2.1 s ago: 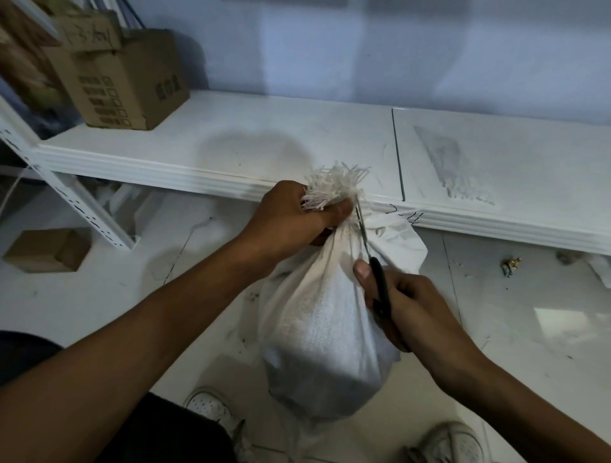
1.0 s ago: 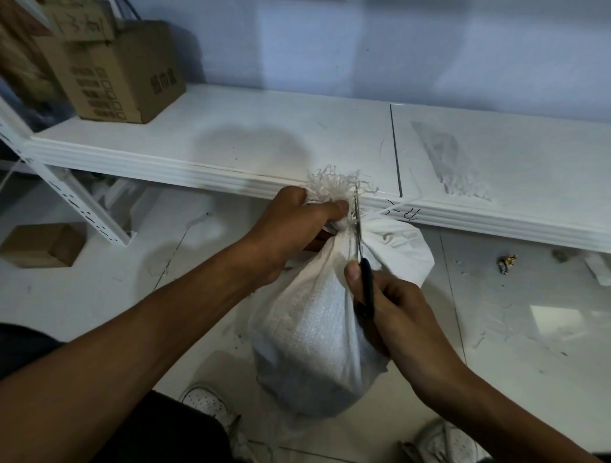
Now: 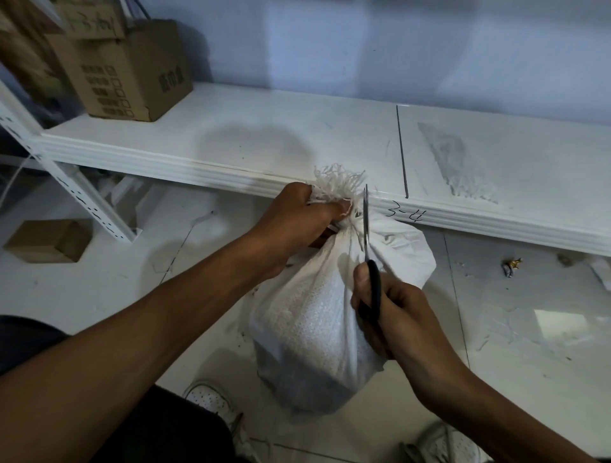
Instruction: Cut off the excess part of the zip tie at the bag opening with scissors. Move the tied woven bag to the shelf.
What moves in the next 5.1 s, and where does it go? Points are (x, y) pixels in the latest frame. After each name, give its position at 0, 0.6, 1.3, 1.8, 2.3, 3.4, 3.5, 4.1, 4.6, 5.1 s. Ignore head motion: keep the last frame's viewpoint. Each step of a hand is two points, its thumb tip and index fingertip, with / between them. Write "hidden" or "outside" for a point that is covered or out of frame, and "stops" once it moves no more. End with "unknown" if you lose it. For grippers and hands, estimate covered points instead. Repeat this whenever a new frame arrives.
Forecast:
white woven bag: (325, 309) (324, 308) (321, 296) (315, 299) (311, 286) (310, 300) (309, 302) (301, 297) (296, 294) (290, 295)
black-handled scissors: (370, 260) (390, 250) (404, 196) (388, 215) (394, 184) (365, 163) (363, 166) (360, 172) stops
left hand: (351, 201)/(348, 211) (345, 204)/(341, 211) (339, 201)/(335, 215) (335, 227)/(324, 232) (320, 231)/(316, 230) (293, 255)/(305, 258) (294, 257)/(307, 262) (290, 249)/(308, 247) (271, 249)/(277, 210) (232, 263)/(223, 266)
right hand: (350, 264)/(362, 316) (382, 244)/(359, 297) (381, 210)/(397, 243) (369, 226)/(388, 262) (385, 193)/(400, 208) (388, 176)/(391, 170) (381, 172)/(386, 171) (395, 182)/(386, 171) (342, 240)/(344, 230) (325, 281)/(335, 252)

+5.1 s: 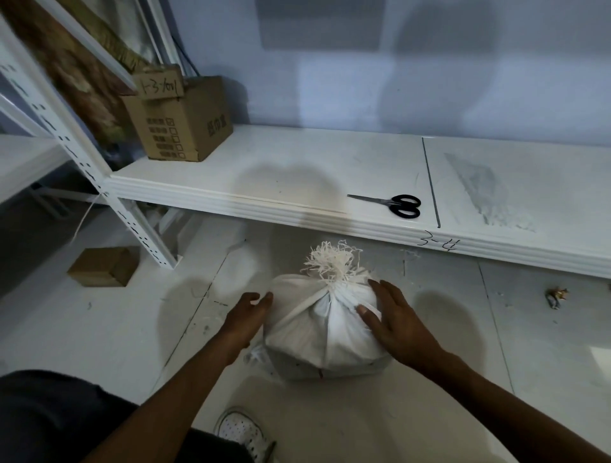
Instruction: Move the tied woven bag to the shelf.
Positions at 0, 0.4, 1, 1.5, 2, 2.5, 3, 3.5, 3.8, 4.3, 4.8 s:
white woven bag: (327, 323) (328, 324) (316, 322) (304, 316) (305, 302) (310, 255) (299, 194) (276, 138) (271, 122) (274, 125) (268, 118)
left hand: (271, 290)/(261, 292) (275, 302)/(267, 301) (258, 304)/(251, 301) (241, 294)/(238, 291) (227, 275)/(231, 271) (206, 202)/(201, 212) (181, 126)/(178, 135) (168, 109)/(147, 120) (177, 89)/(157, 105) (182, 72)/(171, 82) (199, 81)/(182, 85)
right hand: (361, 309)/(368, 281) (364, 309)/(394, 292) (353, 325)/(369, 296) (332, 345)/(370, 288) (343, 318)/(380, 263) (370, 259)/(399, 213) (390, 144)/(393, 137) (411, 31)/(400, 43) (372, 37)/(378, 26) (344, 62)/(362, 52) (324, 79)/(343, 89)

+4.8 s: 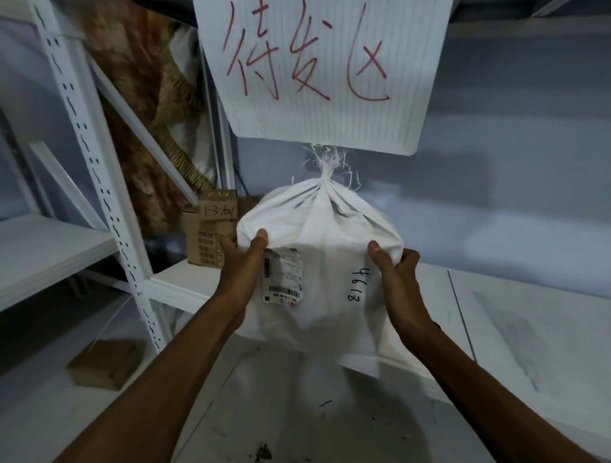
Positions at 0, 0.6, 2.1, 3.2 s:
white woven bag: (318, 267) (320, 253) (298, 247) (305, 249)
left hand: (262, 229)/(243, 224) (259, 220)/(250, 227) (241, 240)/(249, 231) (227, 252)/(223, 233)
right hand: (374, 244)/(387, 248) (372, 242)/(381, 241) (347, 268)/(349, 247) (347, 282)/(373, 250)

